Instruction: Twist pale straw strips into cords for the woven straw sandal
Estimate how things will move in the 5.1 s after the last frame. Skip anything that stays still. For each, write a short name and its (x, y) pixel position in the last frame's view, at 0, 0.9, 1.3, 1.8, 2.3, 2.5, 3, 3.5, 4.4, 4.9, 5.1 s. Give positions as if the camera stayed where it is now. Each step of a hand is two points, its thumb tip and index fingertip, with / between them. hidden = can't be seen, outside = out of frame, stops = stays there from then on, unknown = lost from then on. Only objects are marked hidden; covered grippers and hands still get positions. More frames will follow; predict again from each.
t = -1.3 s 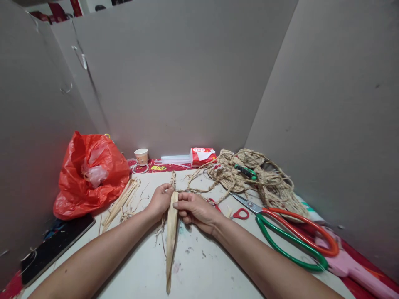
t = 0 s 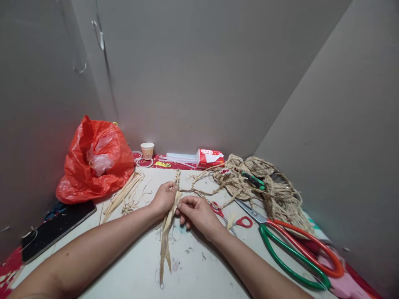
wide pale straw strip: (167, 229) (166, 231) (177, 233) (174, 228) (189, 225) (208, 234) (169, 242) (178, 247) (199, 220) (172, 247) (173, 245)
right hand: (176, 204)/(179, 213) (183, 205)/(181, 198) (187, 200)/(184, 191) (181, 206)/(187, 208) (188, 198)/(194, 199) (194, 196)/(201, 198) (176, 205)/(182, 210) (178, 204)/(182, 212) (199, 180)/(209, 186) (221, 187)/(232, 198) (187, 203)/(200, 211)

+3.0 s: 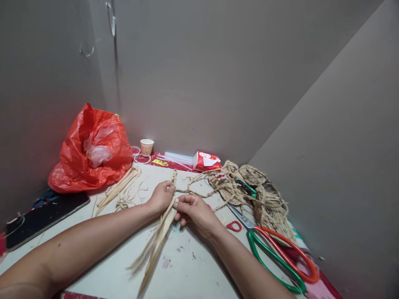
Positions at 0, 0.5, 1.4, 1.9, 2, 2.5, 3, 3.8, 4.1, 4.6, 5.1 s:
wide pale straw strip: (160, 238) (169, 244) (192, 220) (163, 244) (164, 241) (198, 229) (104, 202) stops
right hand: (172, 203)/(177, 209) (173, 203)/(177, 211) (198, 181)/(206, 188) (220, 190)/(228, 201) (184, 202)/(196, 211) (197, 184)/(209, 191) (163, 166)/(168, 170) (177, 189)/(181, 196) (179, 188)/(183, 194) (175, 189)/(188, 195) (176, 191)/(186, 195)

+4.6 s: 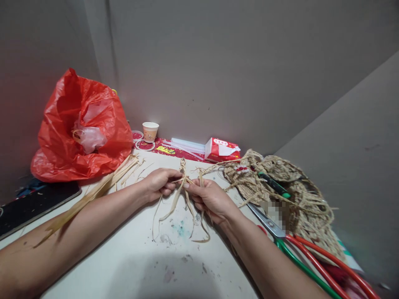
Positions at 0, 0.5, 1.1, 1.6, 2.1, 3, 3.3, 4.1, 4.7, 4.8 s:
left hand: (184, 177)/(179, 180) (186, 184)/(184, 182) (184, 181)/(183, 185) (186, 183)/(183, 185) (184, 182)/(181, 184) (183, 182)/(181, 184) (184, 182)/(182, 184) (187, 183)/(186, 185) (189, 184)/(187, 188) (188, 185)/(186, 189)
right hand: (181, 184)/(196, 192) (181, 185)/(194, 191) (184, 186)/(194, 194) (187, 188)/(198, 195) (200, 172)/(201, 180) (189, 185)/(191, 188) (187, 184)/(191, 188) (192, 184)/(189, 190) (194, 185)/(198, 194) (194, 185)/(198, 194)

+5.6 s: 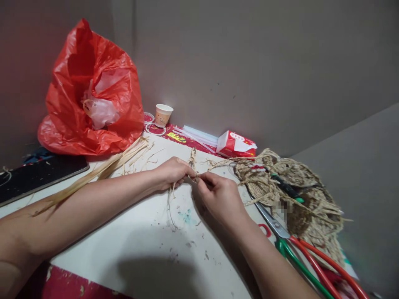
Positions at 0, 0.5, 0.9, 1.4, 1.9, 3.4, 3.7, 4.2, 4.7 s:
left hand: (195, 176)/(190, 176) (197, 172)/(191, 176) (194, 172)/(187, 172) (199, 172)/(192, 174) (204, 173)/(197, 180) (195, 181)/(198, 186) (196, 176)/(201, 180) (198, 176)/(198, 184) (198, 181)/(196, 185)
right hand: (199, 181)/(196, 187) (201, 190)/(195, 177) (193, 188)/(189, 177) (209, 187)/(201, 181) (195, 169)/(200, 185) (197, 174)/(207, 187) (198, 176)/(200, 184) (197, 179)/(200, 187) (195, 182)/(200, 191)

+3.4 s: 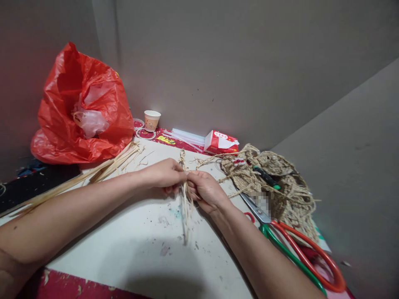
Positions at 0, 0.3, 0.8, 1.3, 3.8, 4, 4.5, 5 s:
wide pale straw strip: (69, 184) (69, 184) (69, 184) (69, 184) (170, 209) (177, 225) (183, 228) (169, 227)
twisted straw cord with loose ends: (183, 161) (183, 161) (183, 161) (182, 162) hidden (175, 163) (180, 161) (182, 161)
right hand: (182, 172)/(192, 183) (183, 174)/(187, 181) (183, 177)/(187, 184) (182, 180)/(187, 187) (172, 176)/(181, 190) (176, 197)/(186, 206) (186, 197)/(198, 202) (179, 193)/(185, 202)

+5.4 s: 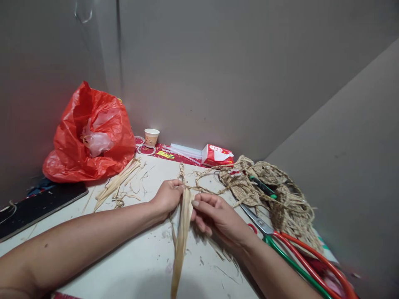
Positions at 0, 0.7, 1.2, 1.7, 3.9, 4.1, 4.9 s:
wide pale straw strip: (181, 238) (171, 250) (208, 259) (234, 243) (128, 179) (119, 180) (119, 180)
twisted straw cord with loose ends: (182, 174) (182, 176) (181, 175) (181, 175) hidden (177, 182) (180, 177)
right hand: (190, 201)/(193, 213) (180, 209)/(185, 219) (189, 205)/(193, 211) (204, 189)/(209, 196) (121, 152)/(128, 161) (152, 154)/(151, 163) (192, 194)/(201, 199)

